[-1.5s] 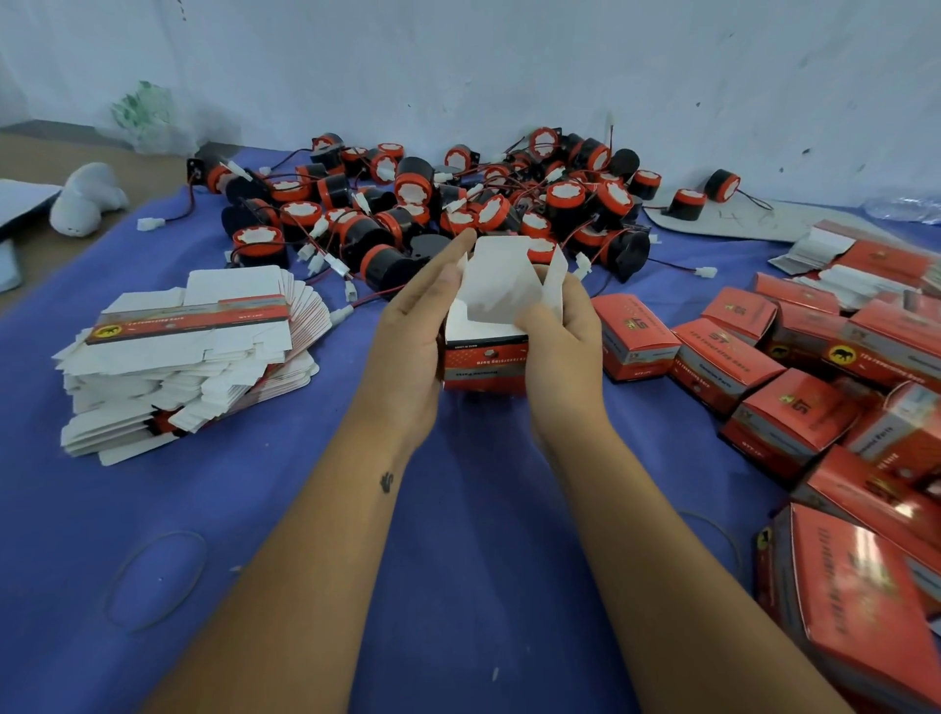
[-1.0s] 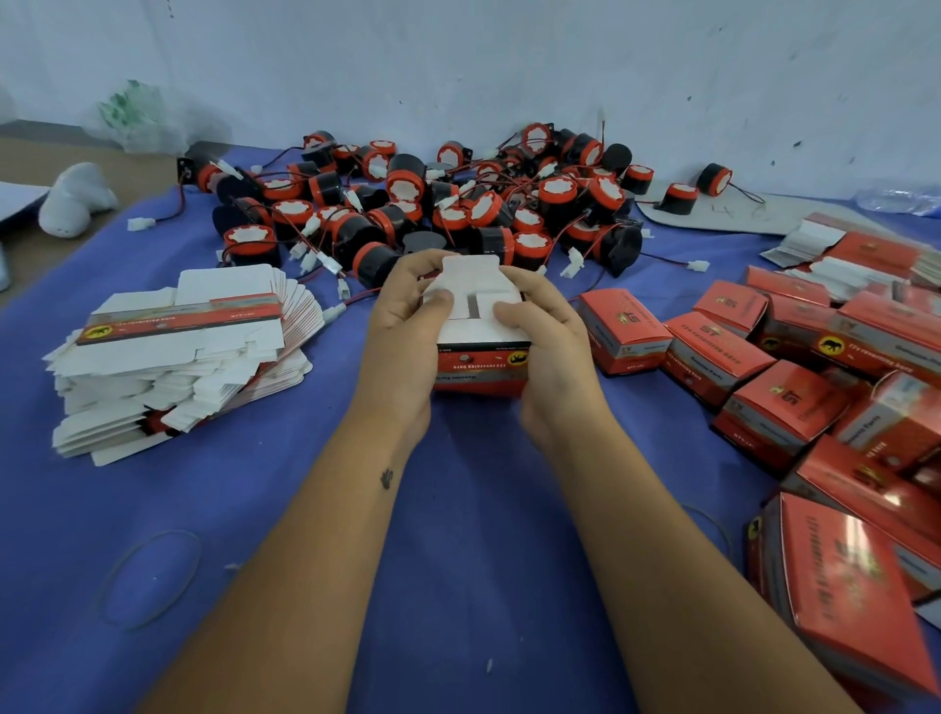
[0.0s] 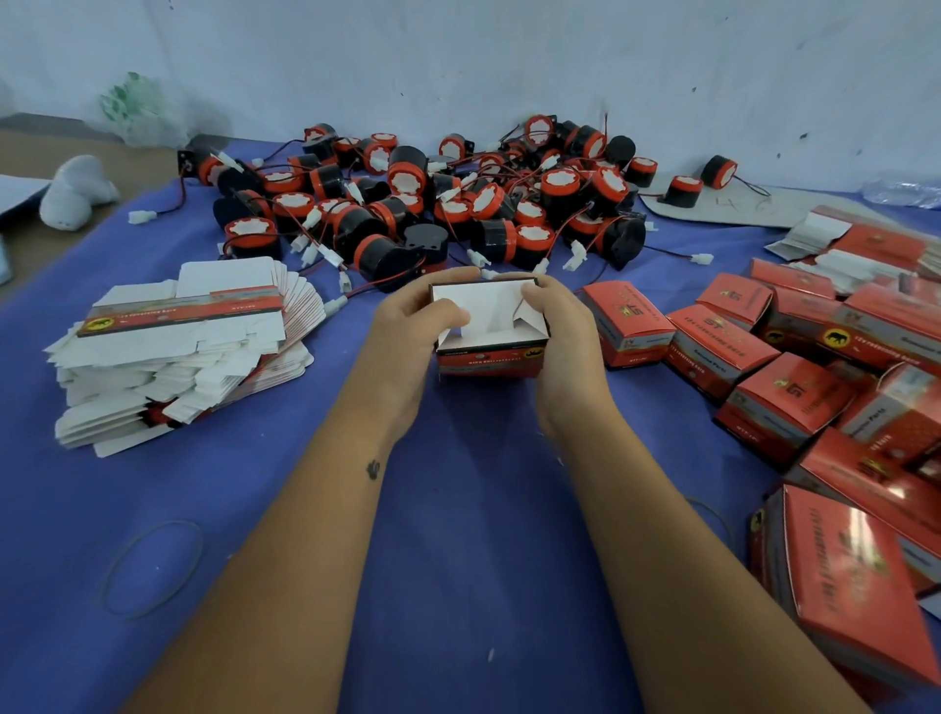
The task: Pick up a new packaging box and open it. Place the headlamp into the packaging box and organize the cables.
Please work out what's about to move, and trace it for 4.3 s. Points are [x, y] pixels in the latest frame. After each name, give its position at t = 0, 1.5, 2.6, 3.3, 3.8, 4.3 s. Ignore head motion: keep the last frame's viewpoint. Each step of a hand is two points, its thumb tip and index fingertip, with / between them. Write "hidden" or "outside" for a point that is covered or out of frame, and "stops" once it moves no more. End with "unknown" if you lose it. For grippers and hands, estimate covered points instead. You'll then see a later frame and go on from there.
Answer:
red packaging box: [491, 333] [311, 256] [441, 300] [454, 309] [453, 307] [453, 314]
black and red wired headlamp: [382, 259] [379, 252] [504, 267] [464, 293] [459, 296] [438, 317]
left hand: [464, 316]/[489, 277] [326, 264]/[283, 283] [469, 334]/[432, 291] [468, 353]/[445, 292] [472, 367]/[454, 302] [461, 348]/[427, 292]
right hand: [517, 294]/[492, 284] [371, 269]/[369, 207] [472, 279]/[519, 223] [454, 313]/[469, 295] [444, 310]/[456, 304] [525, 283]/[522, 321]

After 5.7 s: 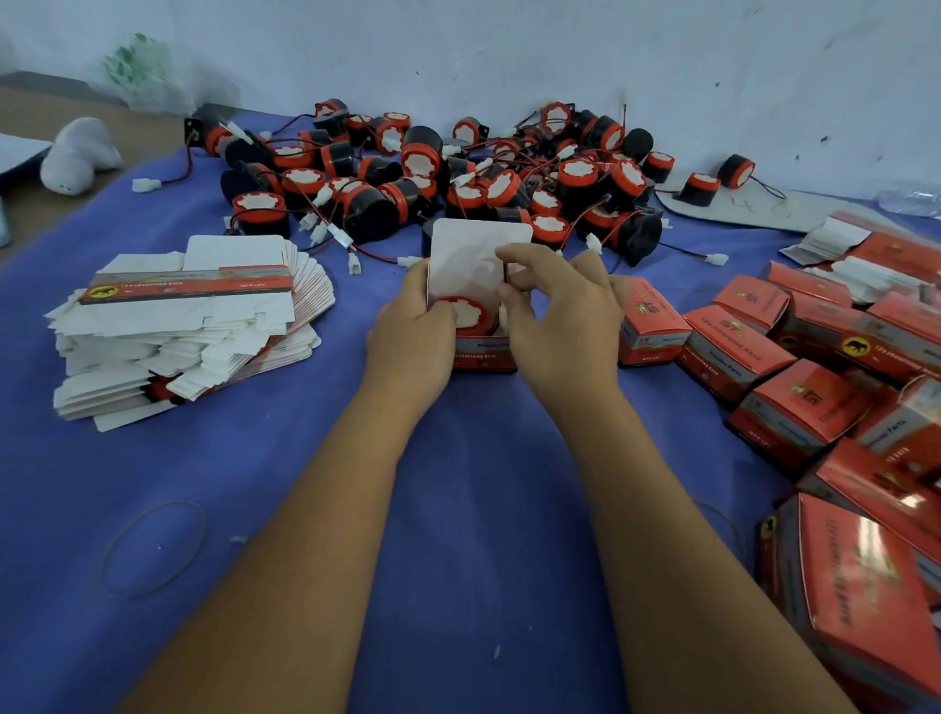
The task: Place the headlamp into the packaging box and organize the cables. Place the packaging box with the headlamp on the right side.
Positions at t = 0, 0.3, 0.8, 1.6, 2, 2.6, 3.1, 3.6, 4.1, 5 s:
red packaging box: [478, 324] [470, 320] [470, 316] [479, 327] [472, 332] [476, 326] [478, 318] [476, 309] [541, 241] [808, 295]
left hand: [450, 312]/[464, 268] [444, 307]/[457, 268] [440, 292]/[427, 241] [450, 303]/[449, 264] [440, 304]/[459, 282] [456, 311]/[463, 275] [463, 330]/[471, 293] [458, 321]/[461, 306] [393, 294]/[428, 262] [319, 320]/[331, 289]
right hand: [502, 286]/[493, 249] [485, 304]/[490, 313] [479, 311]/[465, 302] [509, 298]/[509, 269] [528, 317]/[501, 306] [496, 313]/[495, 284] [497, 314]/[502, 306] [492, 315]/[509, 338] [518, 281]/[558, 228] [429, 342]/[421, 297]

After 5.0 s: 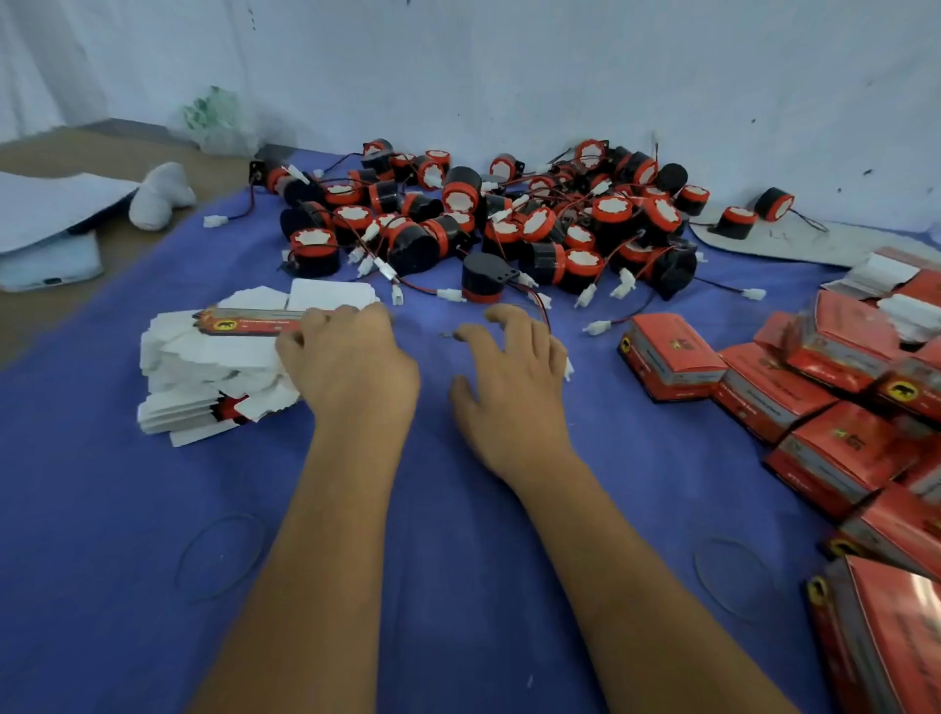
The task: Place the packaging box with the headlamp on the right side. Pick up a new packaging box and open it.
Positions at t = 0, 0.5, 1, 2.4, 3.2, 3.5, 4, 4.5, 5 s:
red packaging box: hidden hidden [440, 270] [451, 305] [507, 304] [513, 316] [518, 345] [518, 352] [535, 359]
stack of flat box blanks: [257, 358] [312, 368] [192, 354] stops
left hand: [366, 350]/[377, 321] [467, 322]/[477, 292] [603, 356]/[605, 355] [419, 278]/[412, 274] [458, 245]/[467, 204] [471, 253]/[494, 224] [453, 257]/[500, 285] [493, 294]/[507, 269] [524, 304]/[551, 277]
right hand: [467, 373]/[460, 330] [470, 361]/[479, 281] [552, 345]/[551, 344] [523, 338]/[512, 338] [550, 291]/[574, 228] [527, 295]/[601, 231] [527, 313]/[532, 292] [546, 314]/[532, 300] [571, 310]/[554, 319]

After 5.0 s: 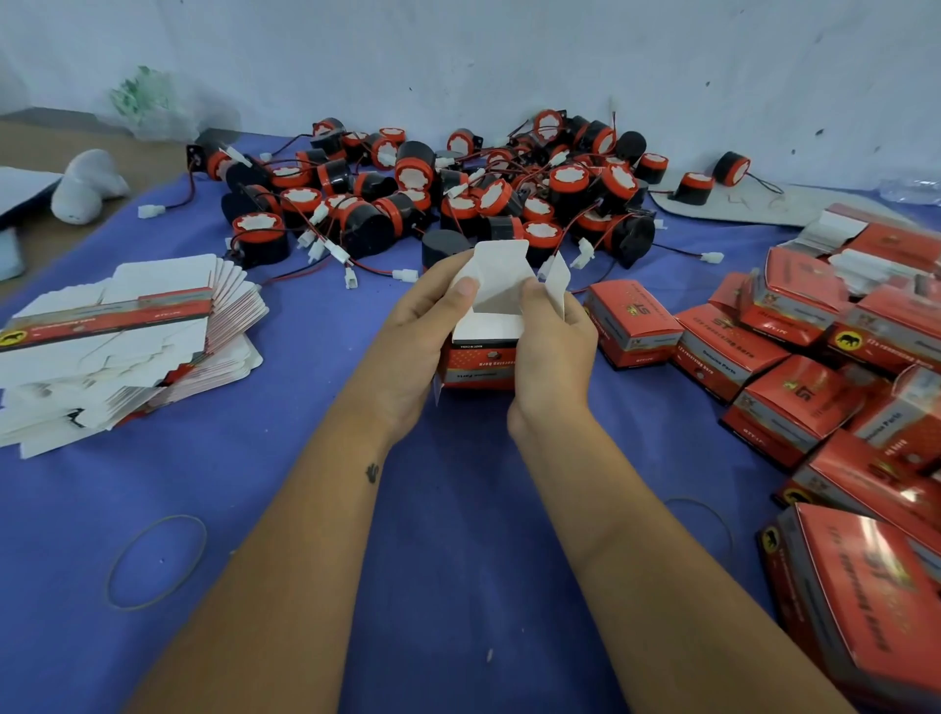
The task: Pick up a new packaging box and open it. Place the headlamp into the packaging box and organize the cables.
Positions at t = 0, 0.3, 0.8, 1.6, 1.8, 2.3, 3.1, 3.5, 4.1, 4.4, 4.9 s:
red packaging box: [488, 331] [487, 332] [479, 324] [465, 333] [468, 333] [449, 294] [348, 233] [451, 253] [416, 261] [423, 267] [466, 309]
black and red wired headlamp: [444, 247] [444, 247] [444, 247] [444, 247] [444, 247] [460, 289] [483, 349] [499, 321] [483, 337] [561, 275] [476, 301]
left hand: [471, 274]/[496, 244] [480, 285]/[483, 225] [444, 290]/[451, 253] [442, 317]/[455, 258] [432, 272]/[456, 252] [433, 279]/[461, 291] [334, 249]/[345, 251] [438, 268]/[432, 274] [401, 262]/[416, 277] [446, 280]/[401, 274] [475, 370]/[451, 310]
right hand: [524, 280]/[507, 289] [523, 282]/[506, 287] [540, 259]/[486, 260] [474, 311]/[480, 264] [499, 282]/[476, 278] [482, 304]/[480, 259] [566, 249]/[568, 245] [466, 313]/[516, 275] [467, 362]/[457, 276] [503, 273]/[578, 232] [458, 325]/[478, 283]

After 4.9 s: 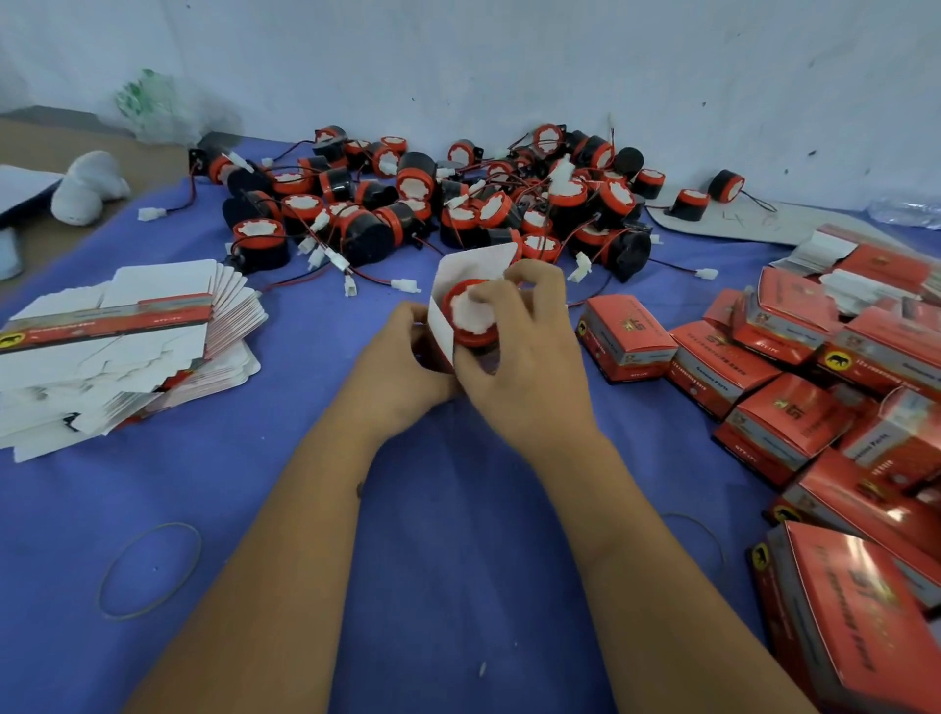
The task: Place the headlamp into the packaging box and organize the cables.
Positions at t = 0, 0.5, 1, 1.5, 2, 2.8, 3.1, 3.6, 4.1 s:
red packaging box: [465, 321] [462, 318] [496, 367] [469, 344] [475, 348] [476, 356] [468, 359] stops
black and red wired headlamp: [475, 314] [458, 340] [476, 365] [455, 353] [459, 343] hidden hidden hidden hidden
left hand: [472, 381]/[450, 321] [485, 367]/[452, 310] [493, 396]/[482, 317] [482, 375]/[476, 323] [482, 374]/[459, 309] [445, 327]/[459, 307] [432, 337]/[469, 321] [445, 328]/[461, 306] [446, 331]/[462, 307]
right hand: [456, 338]/[477, 296] [467, 333]/[456, 342] [578, 262]/[572, 248] [464, 328]/[447, 335] [485, 336]/[484, 328] [511, 335]/[497, 301] [505, 349]/[481, 327] [490, 339]/[483, 311] [485, 334]/[478, 310]

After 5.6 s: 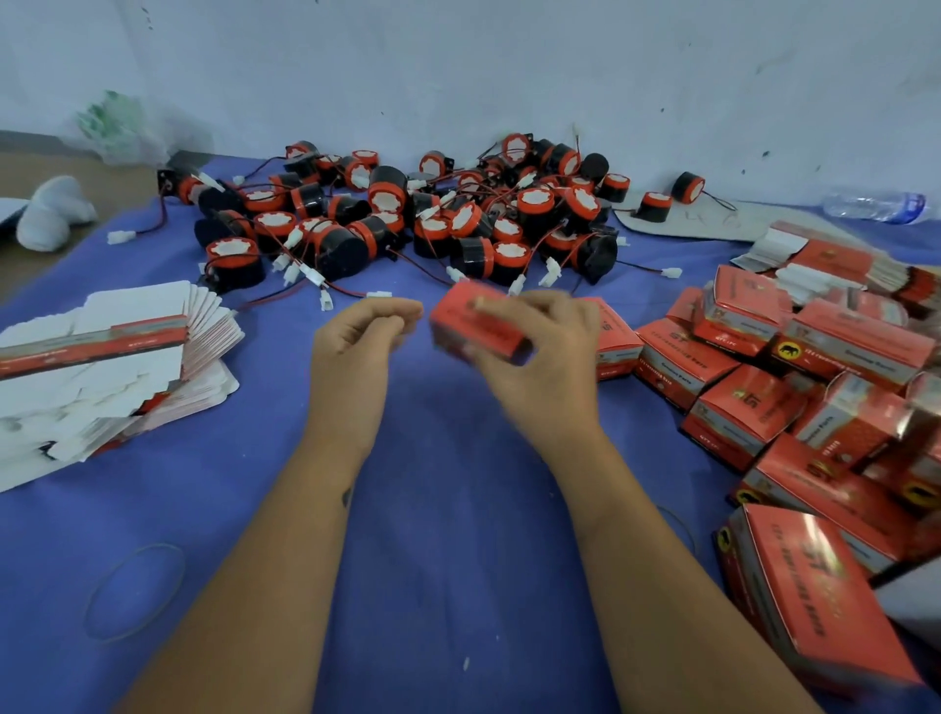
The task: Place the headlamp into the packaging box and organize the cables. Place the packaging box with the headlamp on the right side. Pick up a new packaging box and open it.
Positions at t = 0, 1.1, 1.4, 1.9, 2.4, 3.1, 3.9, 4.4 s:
red packaging box: [479, 324] [653, 313] stops
red packaging box: hidden hidden hidden [263, 354] [385, 248] [406, 309] [399, 329] [428, 319]
stack of flat box blanks: [94, 377] [133, 387] [123, 388] stops
left hand: [392, 323]/[424, 309] [321, 343]/[348, 287] [320, 306]/[338, 265] [102, 295]/[82, 263] [400, 323]/[395, 364] [384, 292]/[360, 241] [363, 297]/[369, 281] [405, 304]/[416, 240]
right hand: [470, 340]/[482, 294] [383, 371]/[390, 303] [354, 381]/[345, 353] [288, 377]/[275, 374] [445, 303]/[429, 313] [463, 336]/[467, 347] [423, 368]/[414, 371] [445, 309]/[463, 257]

